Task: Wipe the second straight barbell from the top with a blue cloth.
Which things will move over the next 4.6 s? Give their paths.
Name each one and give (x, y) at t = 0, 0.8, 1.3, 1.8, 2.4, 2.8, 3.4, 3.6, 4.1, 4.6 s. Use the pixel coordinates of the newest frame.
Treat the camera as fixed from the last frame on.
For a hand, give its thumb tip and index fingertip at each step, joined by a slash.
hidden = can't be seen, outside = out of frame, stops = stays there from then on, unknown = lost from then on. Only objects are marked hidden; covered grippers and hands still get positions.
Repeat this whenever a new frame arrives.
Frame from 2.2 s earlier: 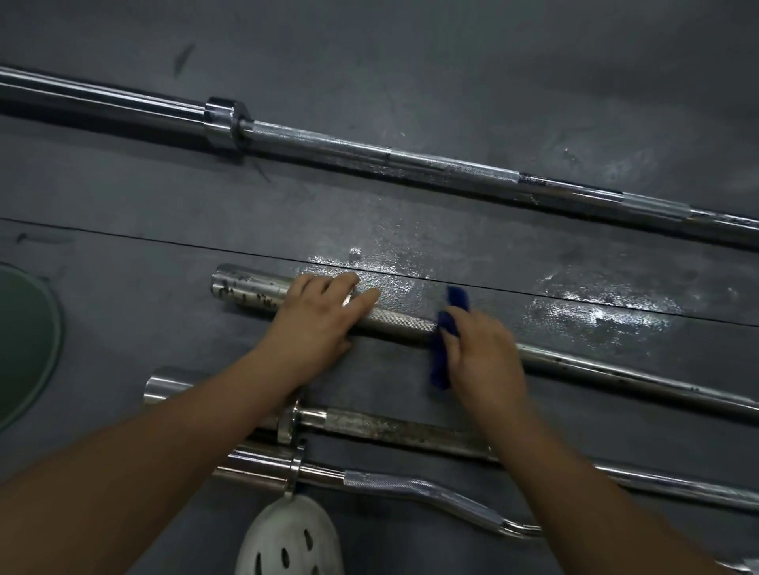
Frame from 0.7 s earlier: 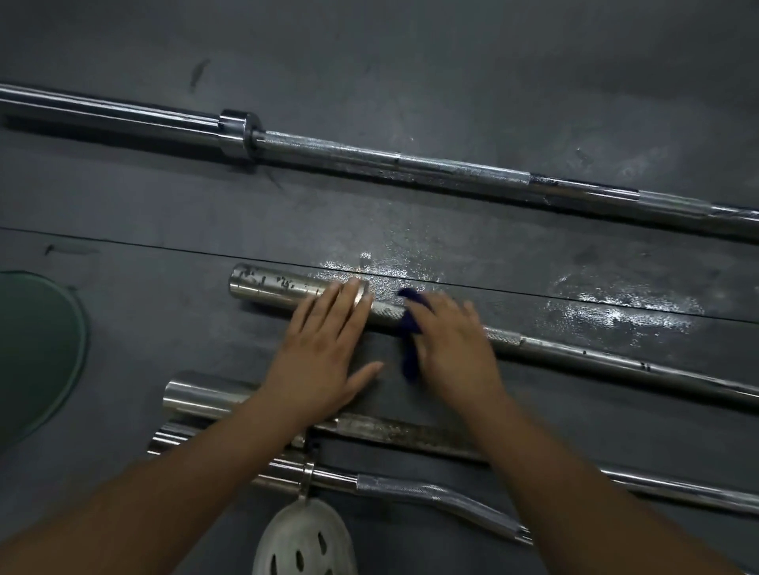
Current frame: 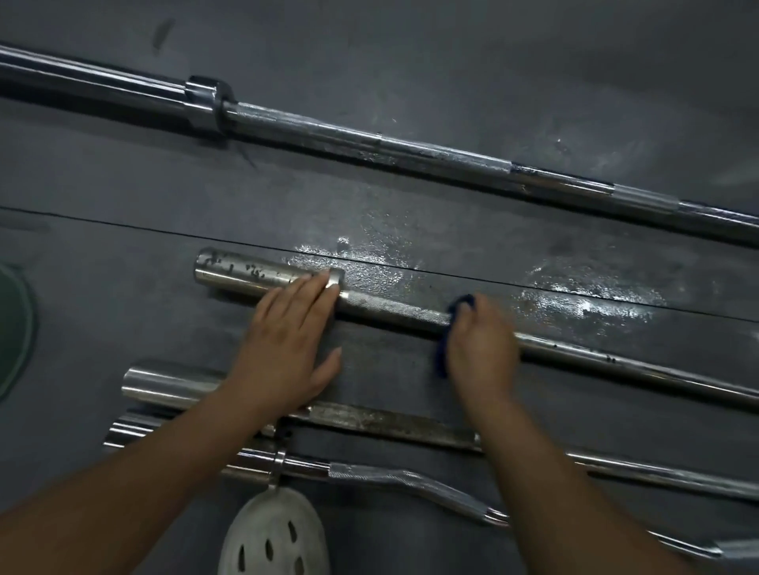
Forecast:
blue cloth: (451, 330) (381, 363) (363, 374) (339, 362) (359, 365) (357, 353) (354, 335) (442, 352) (439, 361) (533, 399)
short tarnished straight barbell: (528, 345) (506, 367) (495, 377) (500, 383) (500, 380) (499, 373) (498, 356) (537, 364) (533, 379) (514, 382)
left hand: (338, 350)/(330, 285) (339, 386)/(332, 324) (340, 398)/(330, 334) (344, 403)/(329, 337) (351, 401)/(332, 322) (357, 397)/(336, 314) (351, 383)/(342, 300) (357, 375)/(348, 287) (379, 394)/(361, 323) (388, 383)/(359, 322)
right hand: (464, 308)/(459, 315) (401, 353)/(394, 343) (381, 363)/(373, 353) (350, 361)/(343, 349) (368, 339)/(371, 336) (362, 338)/(357, 339) (357, 342)/(353, 314) (459, 356)/(449, 331) (459, 386)/(443, 359) (554, 402)/(542, 383)

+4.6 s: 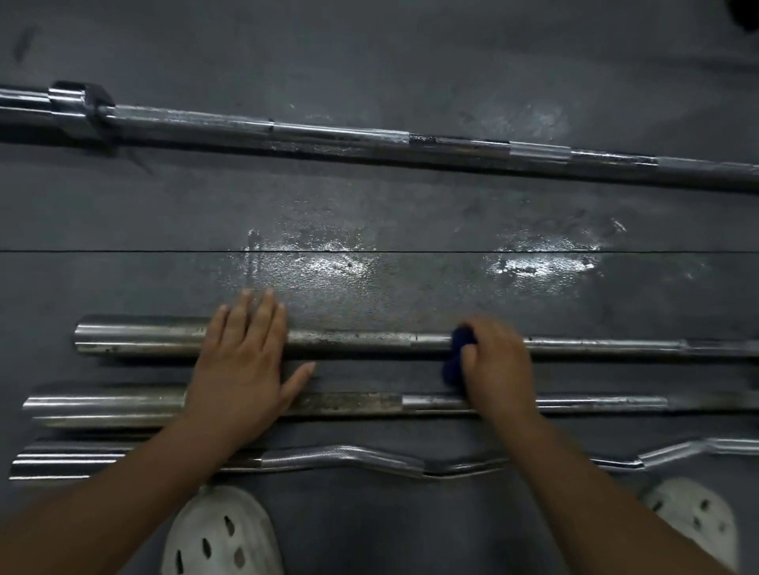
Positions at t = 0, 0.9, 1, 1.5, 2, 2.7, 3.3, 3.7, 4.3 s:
blue cloth: (457, 356) (429, 342) (489, 334) (510, 335) (608, 358) (572, 351) (482, 342) (526, 335) (546, 341)
short tarnished straight barbell: (433, 343) (499, 326) (470, 319) (482, 321) (570, 365) (541, 340) (552, 333) (513, 336) (533, 340)
left hand: (309, 364)/(277, 310) (375, 342)/(347, 282) (379, 341)/(349, 282) (378, 354)/(348, 296) (467, 394)/(340, 213) (477, 376)/(433, 280) (446, 376)/(420, 313) (443, 390)/(419, 324) (456, 385)/(412, 331)
right hand: (474, 355)/(463, 339) (445, 351)/(429, 316) (510, 342)/(493, 314) (530, 343)/(515, 322) (656, 349)/(615, 316) (614, 337)/(580, 307) (503, 341)/(486, 330) (541, 353)/(530, 339) (564, 357)/(553, 344)

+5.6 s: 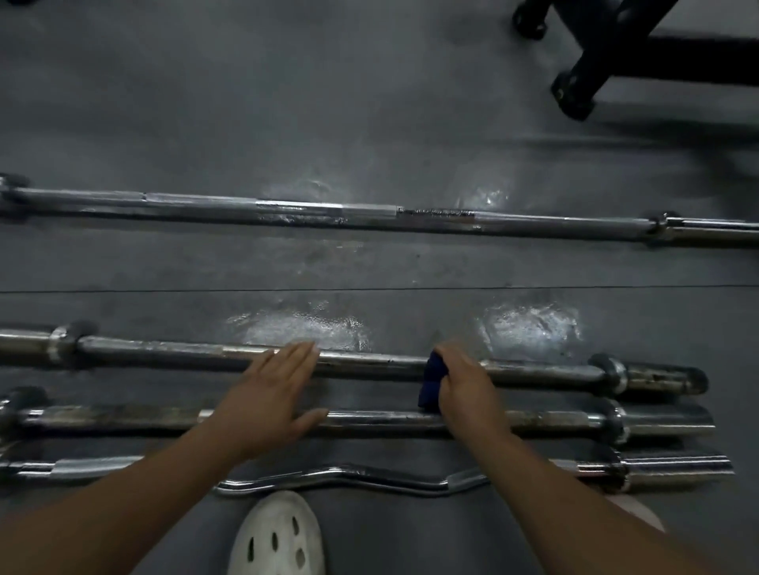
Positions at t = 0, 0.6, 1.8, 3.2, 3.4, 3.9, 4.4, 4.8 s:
blue cloth: (432, 381) (432, 355) (425, 358) (411, 351) (358, 331) (365, 312) (361, 298) (357, 295)
short tarnished straight barbell: (356, 362) (360, 331) (357, 340) (360, 333) (345, 317) (343, 288) (341, 272) (345, 272)
left hand: (327, 407)/(313, 350) (310, 377)/(301, 325) (317, 380)/(294, 330) (331, 374)/(317, 324) (336, 342)/(319, 295) (324, 325)/(312, 275) (327, 301)/(309, 253) (340, 306)/(321, 260)
right hand: (454, 383)/(428, 368) (443, 348)/(439, 343) (438, 344)/(435, 351) (426, 344)/(422, 339) (356, 333)/(364, 311) (372, 307)/(372, 286) (372, 281)/(363, 273) (368, 284)/(362, 280)

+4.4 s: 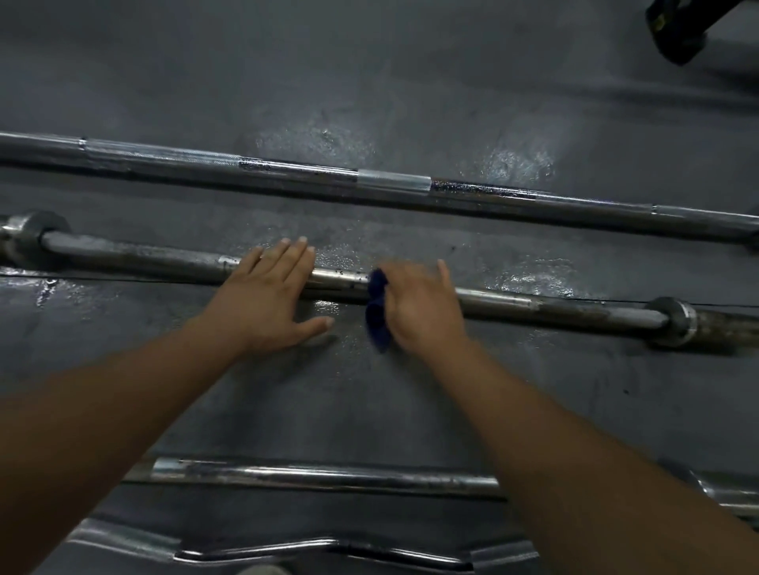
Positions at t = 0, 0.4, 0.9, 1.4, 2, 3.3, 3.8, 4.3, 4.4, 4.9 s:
blue cloth: (377, 308) (373, 303) (380, 312) (423, 374) (423, 376) (591, 463) outside (618, 415) (603, 402) (565, 369)
short tarnished straight barbell: (353, 283) (360, 282) (359, 293) (371, 351) (387, 390) outside outside (511, 425) (507, 414) (507, 375)
left hand: (332, 316)/(311, 242) (349, 322)/(327, 250) (348, 331)/(325, 260) (351, 381)/(319, 325) (370, 412)/(350, 363) outside/(392, 407) outside/(502, 458) (499, 489)/(468, 404) (499, 482)/(472, 397) (492, 437)/(467, 354)
right hand: (394, 287)/(382, 273) (388, 290)/(380, 281) (404, 292)/(388, 281) (454, 354)/(442, 348) (435, 381)/(429, 379) (627, 470)/(608, 438) outside (622, 424)/(635, 402) (606, 416)/(610, 395) (575, 390)/(565, 373)

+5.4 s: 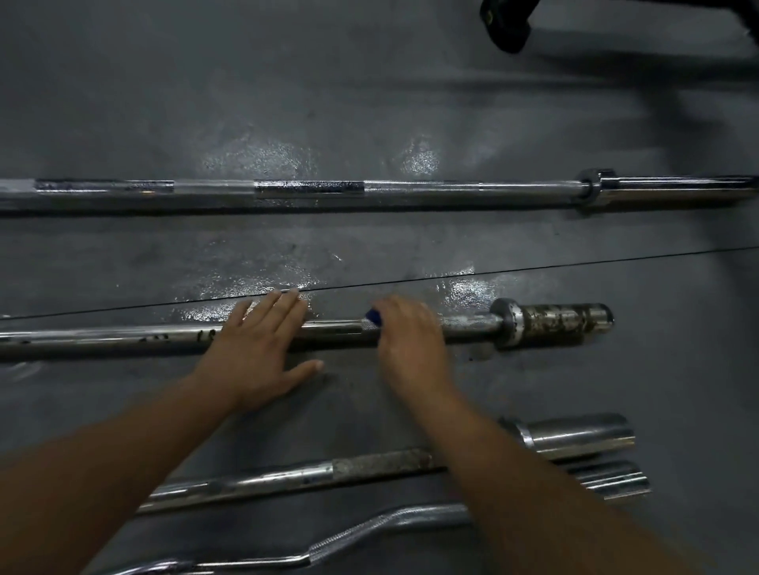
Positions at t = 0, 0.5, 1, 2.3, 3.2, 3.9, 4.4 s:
blue cloth: (374, 317) (387, 304) (436, 298) (401, 370) (232, 432) (267, 442) (356, 313)
short tarnished straight barbell: (320, 331) (312, 317) (311, 307) (298, 386) (216, 428) (246, 422) (461, 418)
left hand: (320, 359)/(301, 302) (309, 345)/(285, 284) (302, 326)/(276, 268) (283, 430)/(259, 375) (222, 457)/(209, 420) (240, 460)/(220, 403) (283, 368)/(238, 241)
right hand: (388, 326)/(377, 317) (404, 316)/(389, 299) (454, 307)/(446, 278) (414, 385)/(406, 363) (251, 456)/(241, 410) (291, 454)/(266, 426) (388, 329)/(351, 278)

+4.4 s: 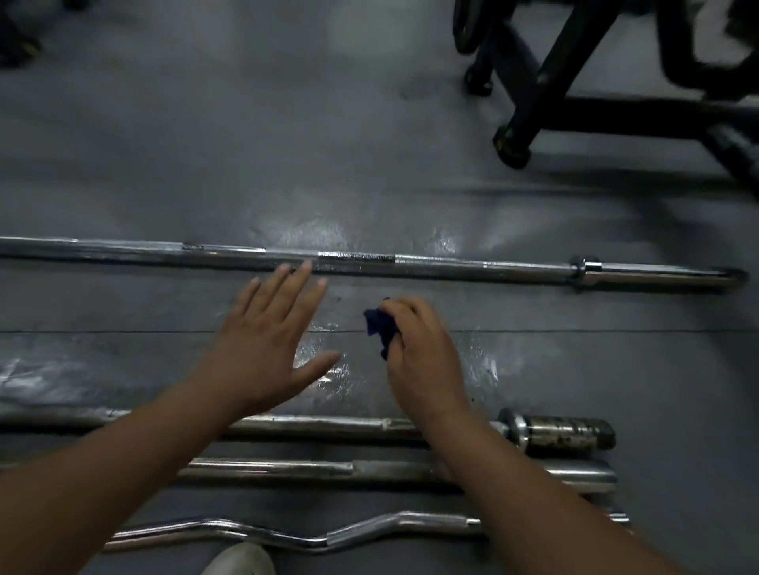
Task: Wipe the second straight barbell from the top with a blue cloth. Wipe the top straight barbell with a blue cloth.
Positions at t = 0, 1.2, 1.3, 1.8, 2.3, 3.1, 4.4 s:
blue cloth: (381, 326) (659, 146) (669, 144) outside outside (570, 250) (560, 316)
long chrome straight barbell: (374, 261) (374, 261) (374, 261) (374, 261) (374, 261) (374, 261) (457, 323)
left hand: (336, 351)/(319, 280) (572, 191)/(546, 63) (594, 177)/(566, 53) outside (755, 159)/(751, 21) (523, 263)/(512, 223) (495, 324)/(471, 294)
right hand: (399, 337)/(379, 305) (669, 168)/(685, 94) (678, 164)/(695, 92) outside outside (578, 256)/(571, 231) (568, 327)/(561, 302)

